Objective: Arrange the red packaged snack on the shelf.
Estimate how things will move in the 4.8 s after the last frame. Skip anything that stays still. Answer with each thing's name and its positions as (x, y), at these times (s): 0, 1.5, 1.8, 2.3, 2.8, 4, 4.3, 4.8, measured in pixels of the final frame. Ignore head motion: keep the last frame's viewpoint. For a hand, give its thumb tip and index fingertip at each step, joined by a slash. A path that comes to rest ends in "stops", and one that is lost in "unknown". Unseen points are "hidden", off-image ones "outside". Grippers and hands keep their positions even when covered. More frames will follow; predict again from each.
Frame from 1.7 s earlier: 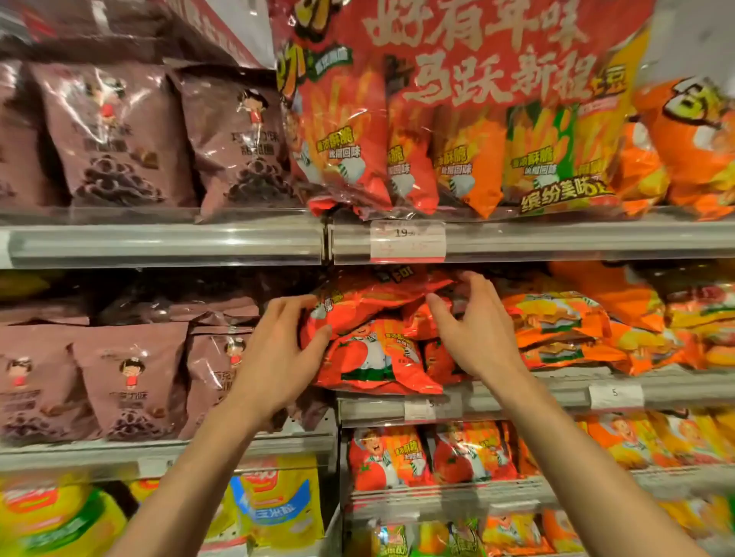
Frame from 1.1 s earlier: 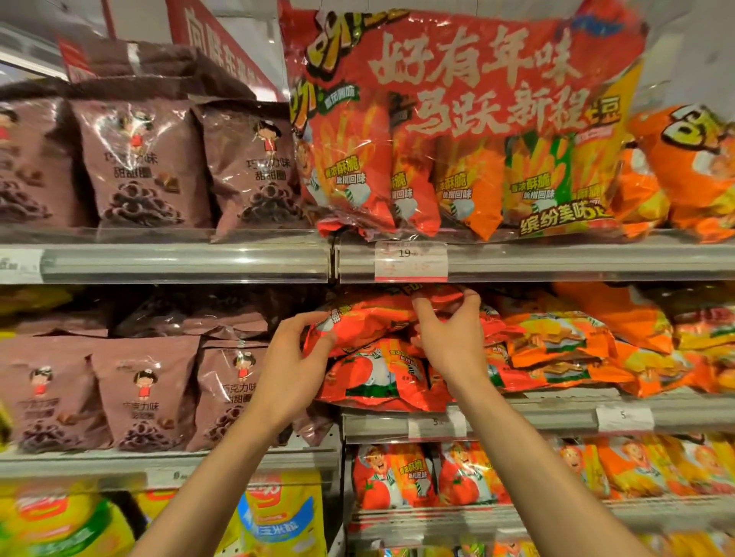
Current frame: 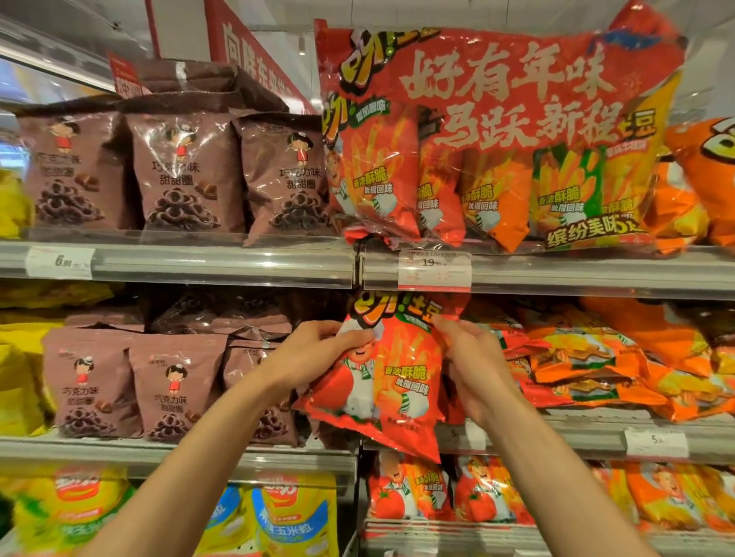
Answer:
red tomato snack bag: (385, 373) (295, 378) (291, 379) (266, 369) (289, 372) (391, 351) (382, 343) (387, 351)
red tomato snack bag: hidden (378, 380) (380, 374) (360, 348) (379, 344) hidden hidden hidden
left hand: (370, 332)/(365, 337) (275, 341)/(257, 331) (268, 346)/(247, 329) (244, 340)/(216, 324) (268, 342)/(242, 324) (374, 324)/(342, 311) (373, 317)/(338, 301) (378, 331)/(350, 317)
right hand: (428, 321)/(423, 325) (368, 345)/(412, 341) (361, 359)/(410, 337) (358, 344)/(401, 316) (372, 343)/(413, 345) (421, 319)/(434, 313) (401, 319)/(428, 326) (414, 333)/(433, 333)

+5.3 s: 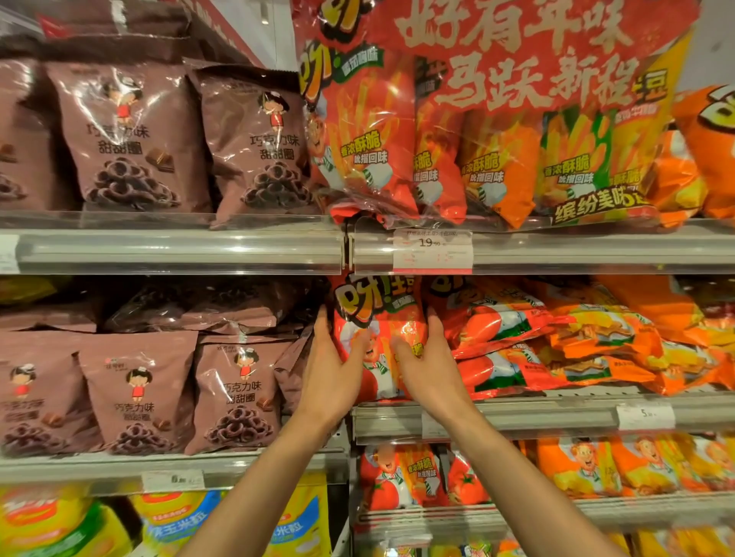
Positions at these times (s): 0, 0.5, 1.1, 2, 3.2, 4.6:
red tomato snack bag: (496, 318) (496, 318) (496, 318) (487, 321) (506, 340) (412, 358)
red tomato snack bag: (505, 371) (505, 371) (505, 371) (505, 371) hidden (463, 356)
left hand: (371, 327)/(326, 301) (347, 393)/(336, 362) (448, 429)/(435, 409) (462, 339)/(454, 322) (499, 347)/(457, 303) (407, 349)/(364, 300)
right hand: (397, 332)/(431, 306) (413, 389)/(425, 357) (585, 432)/(578, 412) (523, 346)/(521, 299) (549, 333)/(549, 308) (458, 344)/(492, 313)

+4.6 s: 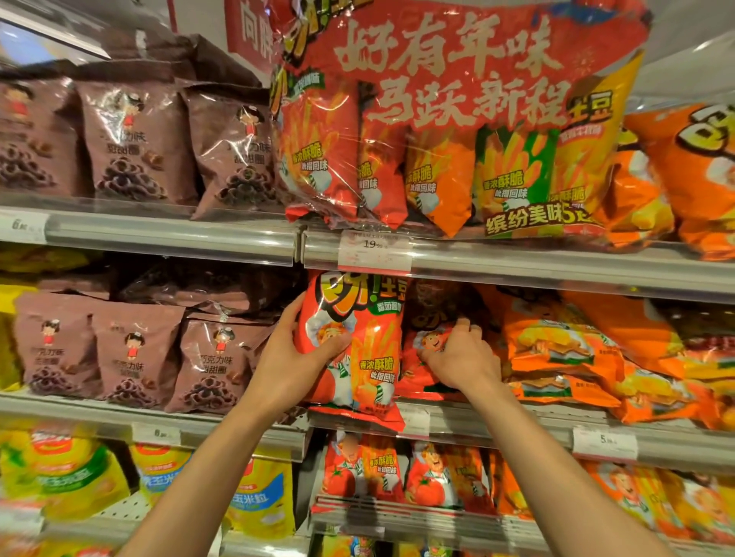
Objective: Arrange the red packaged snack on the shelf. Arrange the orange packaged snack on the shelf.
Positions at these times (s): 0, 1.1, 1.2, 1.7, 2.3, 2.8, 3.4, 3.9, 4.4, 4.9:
red tomato snack bag: (354, 348) (359, 344) (358, 345) (379, 349) (417, 346) (419, 338) (421, 336) (428, 338) stops
red tomato snack bag: (431, 358) (431, 323) (429, 323) (443, 316) hidden hidden hidden hidden hidden hidden
left hand: (348, 338)/(320, 292) (350, 333)/(325, 293) (350, 334)/(325, 295) (376, 346)/(351, 306) (360, 325)/(347, 300) (354, 354)/(338, 320) (351, 357)/(337, 320) (345, 410)/(341, 380) (458, 458)/(450, 432) (529, 373)/(510, 357)
right hand: (420, 345)/(461, 320) (439, 327)/(462, 317) (434, 327)/(461, 312) (439, 310)/(453, 305) (459, 322)/(472, 303) (400, 339)/(449, 310) (397, 342)/(441, 308) (475, 454)/(481, 428) (616, 489)/(609, 471) (686, 426)/(687, 425)

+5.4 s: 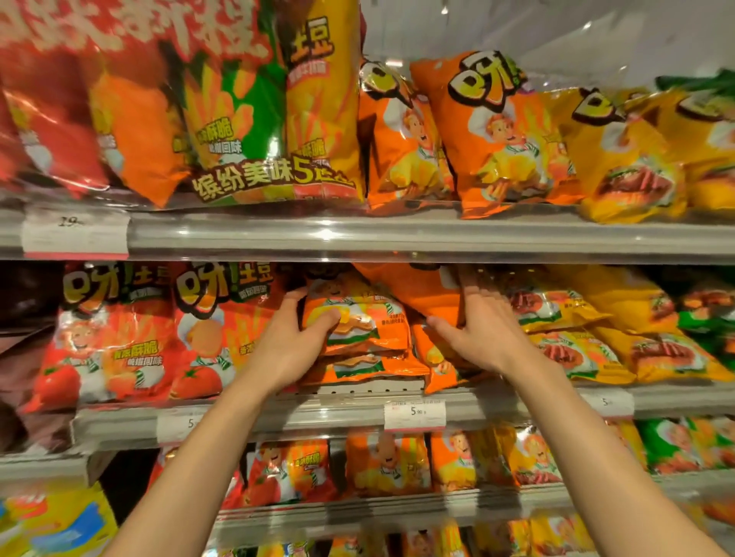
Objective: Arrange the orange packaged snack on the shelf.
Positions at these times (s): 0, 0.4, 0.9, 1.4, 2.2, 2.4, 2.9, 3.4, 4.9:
orange snack bag: (356, 316) (348, 317) (351, 314) (357, 314) (367, 341) (346, 347) (244, 344) (231, 344) (242, 342)
orange snack bag: (362, 368) (362, 368) (362, 368) (362, 368) (351, 349) (349, 345) (343, 335) (348, 325) (349, 307)
orange snack bag: (423, 294) (420, 299) (437, 301) (447, 302) (462, 300) stops
left hand: (337, 304)/(310, 281) (330, 304)/(310, 280) (336, 306)/(308, 283) (340, 311)/(314, 283) (347, 348)/(310, 291) (332, 339)/(286, 283) (235, 336)/(177, 278) (217, 331)/(160, 272) (222, 327)/(171, 276)
right hand: (430, 316)/(462, 294) (417, 295)/(450, 285) (422, 289)/(472, 288) (428, 294)/(471, 289) (384, 322)/(411, 296) (369, 340)/(391, 309) (331, 314)/(372, 297) (336, 311)/(373, 307) (322, 317)/(378, 309)

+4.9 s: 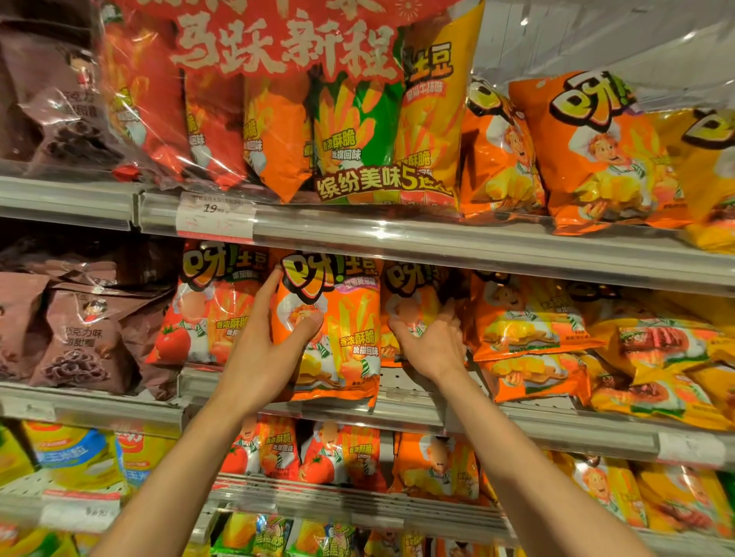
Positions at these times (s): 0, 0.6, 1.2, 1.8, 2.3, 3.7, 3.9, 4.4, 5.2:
orange snack bag: (330, 327) (331, 327) (400, 324) (404, 325) (402, 326) (408, 323) stops
orange snack bag: (528, 316) (528, 316) (528, 316) (528, 316) (528, 316) (519, 317) (526, 317) (522, 327) (474, 335)
left hand: (317, 311)/(277, 262) (322, 313)/(282, 262) (397, 307)/(351, 268) (315, 326)/(296, 289) (324, 335)/(299, 293) (530, 322)/(480, 293) (533, 310)/(483, 288) (551, 327)/(503, 285) (492, 311)/(428, 274)
right hand: (391, 316)/(442, 315) (396, 313)/(440, 306) (443, 282)/(460, 278) (410, 315)/(451, 287) (404, 322)/(433, 295) (606, 350)/(598, 336) (603, 337)/(598, 317) (593, 315)/(601, 305) (526, 327)/(534, 306)

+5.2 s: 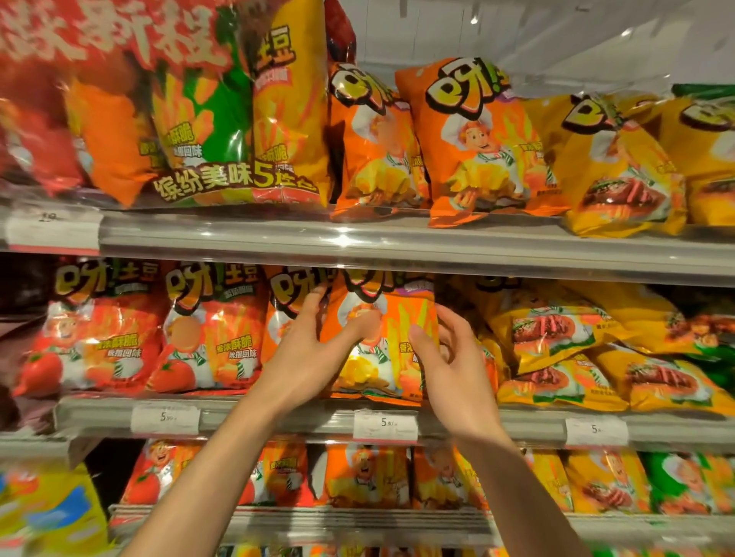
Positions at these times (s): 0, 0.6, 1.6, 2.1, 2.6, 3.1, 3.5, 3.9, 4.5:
orange snack bag: (379, 335) (331, 337) (329, 335) (327, 335) (353, 342) (403, 339) stops
orange snack bag: (485, 350) (418, 344) (412, 314) (412, 312) (423, 316) hidden hidden hidden hidden
left hand: (371, 311)/(323, 276) (314, 310)/(279, 273) (311, 311)/(275, 275) (310, 314)/(277, 274) (341, 321)/(306, 278) (350, 313)/(332, 287) (330, 346)/(315, 314) (333, 344)/(321, 311) (317, 380)/(321, 352)
right hand: (416, 325)/(430, 302) (405, 317)/(451, 303) (403, 307)/(428, 299) (412, 320)/(437, 315) (434, 288)/(441, 285) (428, 297)/(463, 285) (406, 327)/(453, 295) (387, 334)/(436, 300) (408, 406)/(433, 358)

